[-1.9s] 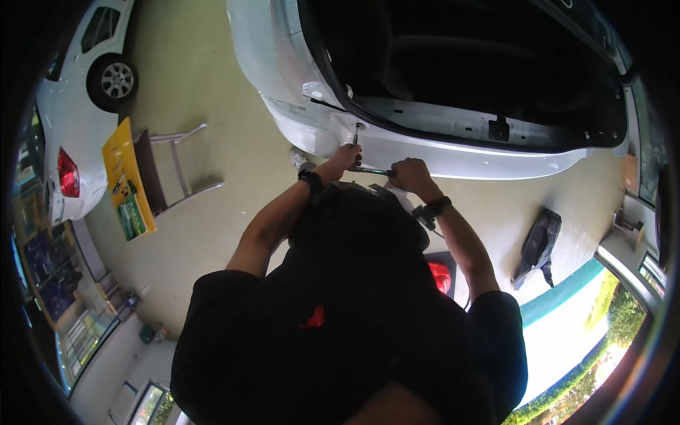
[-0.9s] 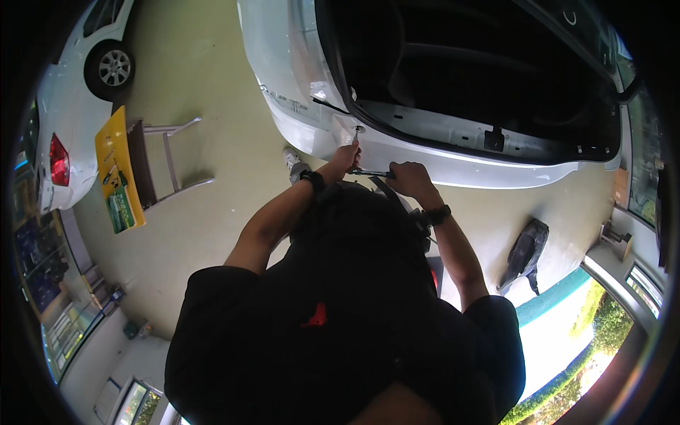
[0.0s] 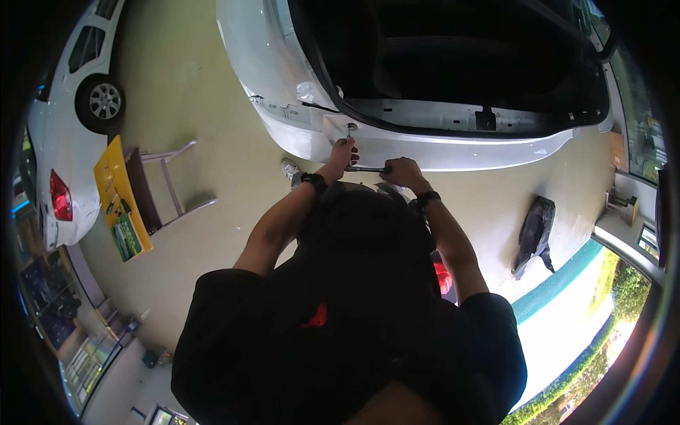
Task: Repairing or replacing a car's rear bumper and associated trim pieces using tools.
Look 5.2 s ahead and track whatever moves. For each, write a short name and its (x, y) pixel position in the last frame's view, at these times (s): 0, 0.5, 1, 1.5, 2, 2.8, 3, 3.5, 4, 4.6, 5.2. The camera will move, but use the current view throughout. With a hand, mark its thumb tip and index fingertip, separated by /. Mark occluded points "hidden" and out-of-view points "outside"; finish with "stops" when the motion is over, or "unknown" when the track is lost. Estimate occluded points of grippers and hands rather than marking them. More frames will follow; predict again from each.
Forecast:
ratchet wrench with extension: (364, 169) (359, 168) (356, 168) (352, 167) (349, 168) (352, 169) (355, 169) (360, 170) (359, 172) (367, 174) (368, 172)
right hand: (384, 175)/(390, 169) (365, 174)/(371, 166) (362, 172)/(365, 167) (362, 172)/(365, 168) (360, 172)/(363, 171) (359, 176)/(366, 170) (365, 174)/(368, 169) (369, 176)/(377, 173) (372, 177)/(380, 174) (392, 182)/(400, 175) (394, 174)/(400, 180)

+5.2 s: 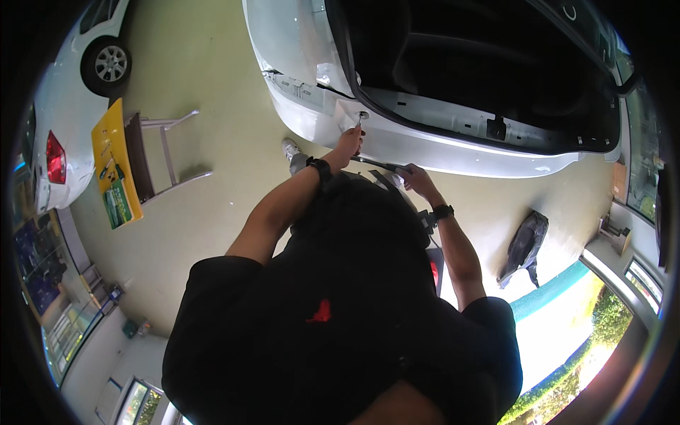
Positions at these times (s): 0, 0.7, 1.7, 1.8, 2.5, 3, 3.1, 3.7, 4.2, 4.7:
ratchet wrench with extension: (373, 161) (364, 162) (363, 158) stops
left hand: (361, 124)/(366, 133) (360, 122)/(369, 132) (361, 122)/(371, 132) (360, 122)/(371, 132) (369, 143)/(372, 149) (360, 131)/(366, 140) (362, 130)/(368, 140) (355, 124)/(364, 135) stops
right hand: (399, 167)/(404, 174) (396, 168)/(399, 155) (361, 166)/(370, 161) (361, 166)/(370, 161) (363, 174)/(368, 169) (363, 169)/(371, 169) (365, 168)/(373, 168) (360, 163)/(372, 163) stops

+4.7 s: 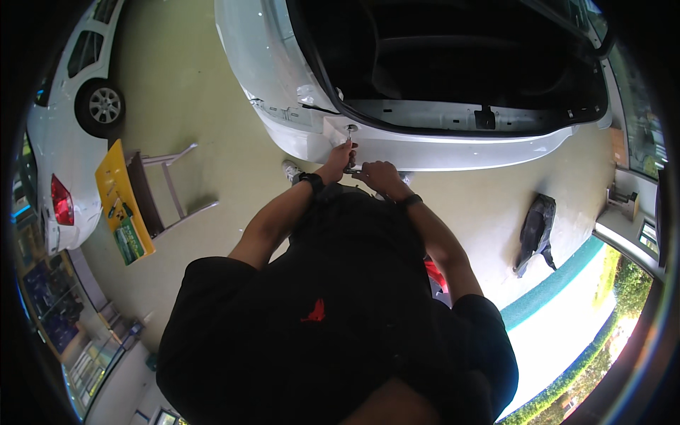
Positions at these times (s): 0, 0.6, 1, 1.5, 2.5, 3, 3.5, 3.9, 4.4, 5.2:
ratchet wrench with extension: (355, 171) (360, 172) (365, 170) (365, 171) (350, 167) (346, 182) (303, 208) (265, 217) (325, 309) (348, 323)
small bolt with washer: (351, 128) (351, 128) (351, 128) (351, 128) (351, 128) (351, 128) (356, 126) (360, 125) (349, 121) (351, 112)
left hand: (351, 139)/(359, 145) (348, 136)/(357, 144) (351, 135)/(360, 142) (351, 133)/(356, 140) (354, 128)/(358, 136) (356, 149)/(357, 160) (295, 173)/(300, 180) (239, 193)/(248, 195) (299, 306)/(306, 302) (336, 321)/(345, 317)
right hand: (358, 174)/(370, 171) (368, 173)/(375, 172) (375, 171)/(381, 169) (382, 173)/(388, 168) (384, 173)/(387, 165) (363, 128)/(356, 136) (360, 126)/(358, 127) (373, 119)/(364, 120) (352, 113)/(346, 113) (343, 116)/(341, 116)

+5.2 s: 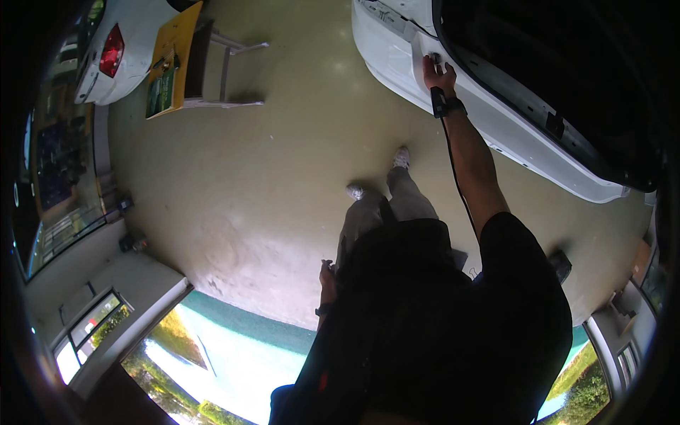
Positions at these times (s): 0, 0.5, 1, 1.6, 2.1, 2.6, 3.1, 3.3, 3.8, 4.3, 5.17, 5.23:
ratchet wrench with extension: (333, 268) (338, 271) (345, 275) (352, 280) (352, 248) (361, 243) (357, 252) (362, 242) (347, 247) (357, 250) (352, 255) (351, 262)
small bolt with washer: (435, 60) (436, 100) hidden hidden hidden hidden hidden hidden hidden hidden (413, 146) (413, 147)
left hand: (321, 260)/(333, 261) (329, 258)/(340, 261) (365, 237)/(367, 238) (366, 265)/(371, 272) (349, 227)/(354, 233) (357, 218)/(362, 224) (352, 235)/(357, 241) (356, 231)/(359, 239) (346, 230)/(350, 237) (357, 231)/(361, 237) (347, 249)/(354, 256) (342, 244)/(347, 249)
right hand: (425, 63)/(423, 63) (439, 96)/(438, 96) (462, 234)/(460, 232) (452, 247)/(455, 248) (489, 264)/(495, 271) (484, 263)/(486, 263) (483, 231)/(485, 230) (469, 221)/(471, 220) (405, 149)/(407, 142) (466, 208)/(468, 204) (413, 144)/(418, 149) (410, 147)/(417, 152)

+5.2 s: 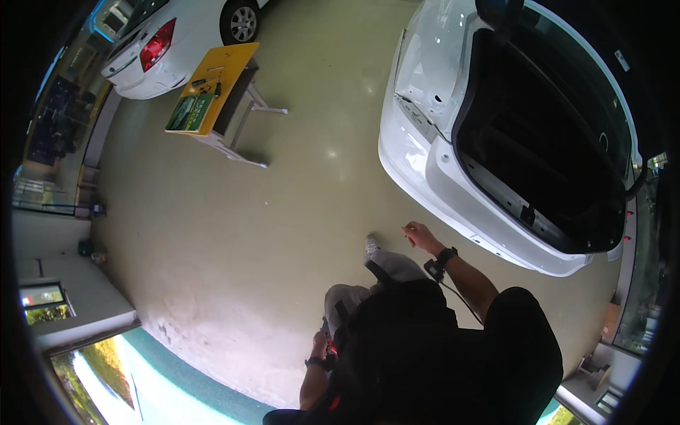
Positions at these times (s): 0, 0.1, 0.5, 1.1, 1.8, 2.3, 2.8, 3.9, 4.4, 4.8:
ratchet wrench with extension: (326, 331) (327, 337) (327, 314) (326, 254) (350, 238) (360, 220) (355, 229) (359, 231) (359, 230) hidden
small bolt with washer: (405, 229) (405, 230) (397, 240) (382, 258) (459, 177) (451, 163) (436, 167) (461, 151) (446, 149) (447, 147)
left hand: (322, 326)/(329, 333) (319, 319)/(324, 325) (308, 241)/(311, 248) (360, 235)/(356, 246) (366, 216)/(364, 224) (367, 199)/(367, 206) (364, 209)/(364, 215) (371, 216)/(370, 222) stops
right hand: (405, 228)/(408, 233) (402, 230)/(407, 235) (419, 235)/(418, 235) (384, 260)/(386, 256) (460, 183)/(465, 179) (453, 168)/(459, 163) (443, 158)/(442, 156) (456, 154)/(460, 147) (446, 152)/(453, 146) (447, 152)/(452, 148)

